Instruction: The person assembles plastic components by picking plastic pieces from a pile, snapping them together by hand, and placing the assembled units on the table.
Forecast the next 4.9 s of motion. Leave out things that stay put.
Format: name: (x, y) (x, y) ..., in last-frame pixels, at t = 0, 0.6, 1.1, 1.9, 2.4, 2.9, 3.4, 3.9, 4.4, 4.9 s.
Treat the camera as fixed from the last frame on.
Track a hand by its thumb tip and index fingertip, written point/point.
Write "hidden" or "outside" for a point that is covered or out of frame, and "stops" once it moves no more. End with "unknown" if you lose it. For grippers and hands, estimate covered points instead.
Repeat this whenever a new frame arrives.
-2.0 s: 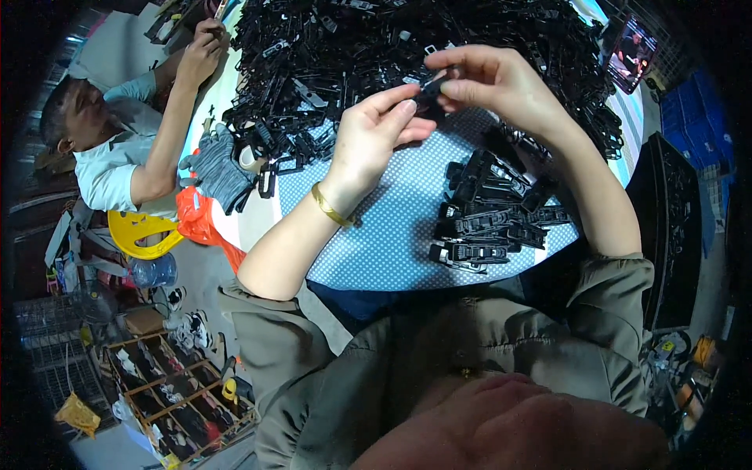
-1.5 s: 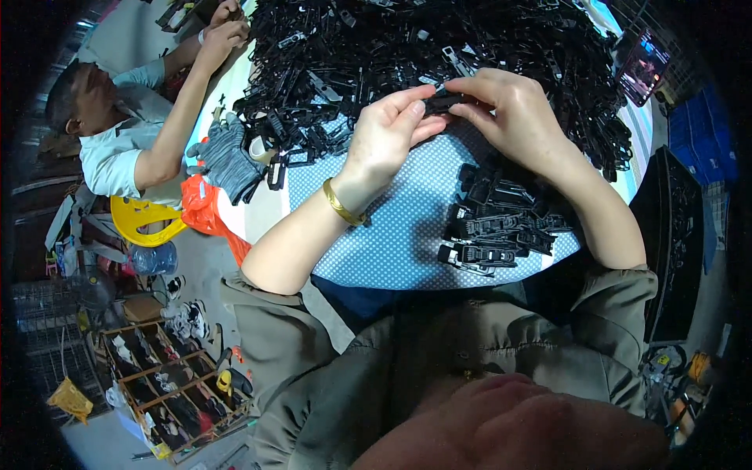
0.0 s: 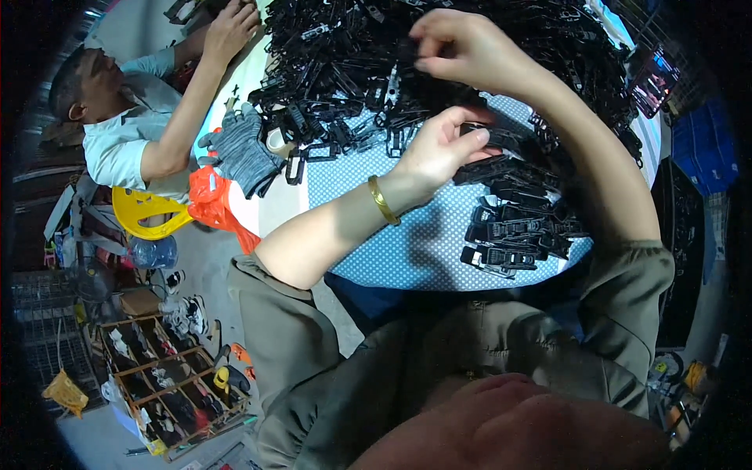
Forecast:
stack of assembled black buckles: (519, 221) (519, 221) (519, 221) (511, 228) (532, 242) (533, 273) hidden hidden hidden hidden
black plastic buckle: (488, 137) (488, 163) (488, 163) hidden hidden hidden hidden hidden hidden hidden
black plastic buckle: (408, 51) (469, 113) (459, 112) hidden hidden hidden hidden (527, 169) (527, 169) (527, 181)
left hand: (484, 130)/(491, 119) (460, 116)/(468, 98) (470, 118)/(468, 89) (503, 164)/(507, 131) (545, 261)/(549, 201) (514, 316)/(530, 309) (442, 291)/(448, 289) (438, 285)/(439, 286) (458, 301)/(458, 293) (499, 201)/(512, 185)
right hand: (427, 63)/(435, 52) (489, 102)/(488, 91) (486, 108)/(496, 96) (567, 232)/(559, 173) (534, 283)/(557, 237) (539, 299)/(546, 282) (465, 300)/(464, 298) (467, 290)/(467, 289) (535, 339)/(531, 325) (540, 209)/(538, 176)

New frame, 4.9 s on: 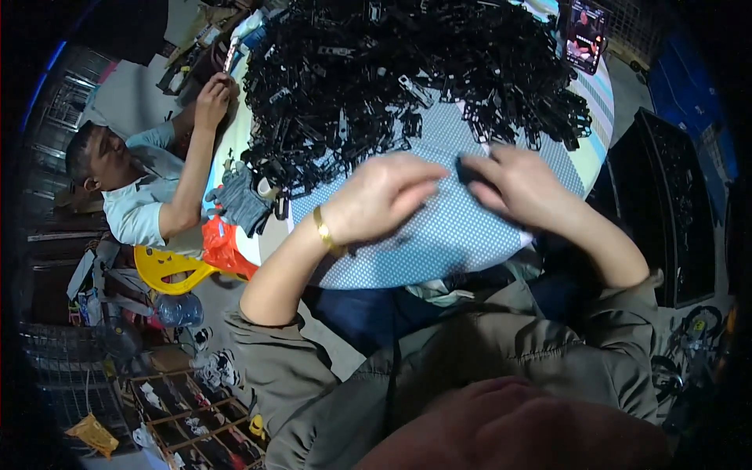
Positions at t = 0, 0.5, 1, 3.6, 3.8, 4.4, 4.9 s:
large pile of black plastic pieces: (399, 65) (390, 41) (390, 53) (371, 75) (405, 84) stops
left hand: (431, 192)/(442, 176) (424, 80)/(424, 58) (345, 60)/(359, 39) (387, 113)/(383, 108) (363, 99)/(357, 90) (399, 92)/(381, 74) (436, 116)/(432, 109)
right hand: (483, 191)/(473, 163) (512, 303)/(495, 279) outside (404, 72)/(382, 54) (475, 198)/(459, 165) (479, 127)/(470, 113) (486, 164)/(485, 152)

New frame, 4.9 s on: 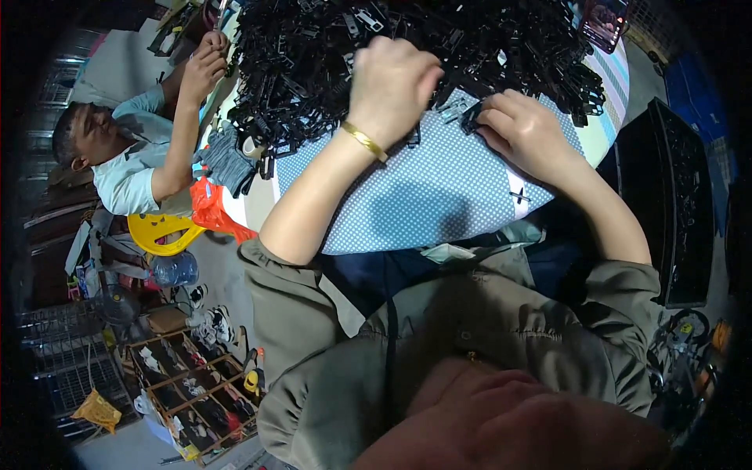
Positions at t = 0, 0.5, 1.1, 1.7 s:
black plastic buckle frame: hidden (455, 63) (471, 137) (460, 128)
black plastic buckle insert: (472, 117) (497, 107) (504, 92) (472, 114)
left hand: (437, 77)/(434, 69) (452, 70)/(454, 53) (466, 138)/(475, 130) (454, 128)/(462, 110)
right hand: (488, 132)/(488, 120) (518, 104)/(512, 96) (520, 103)/(513, 80) (489, 138)/(480, 115)

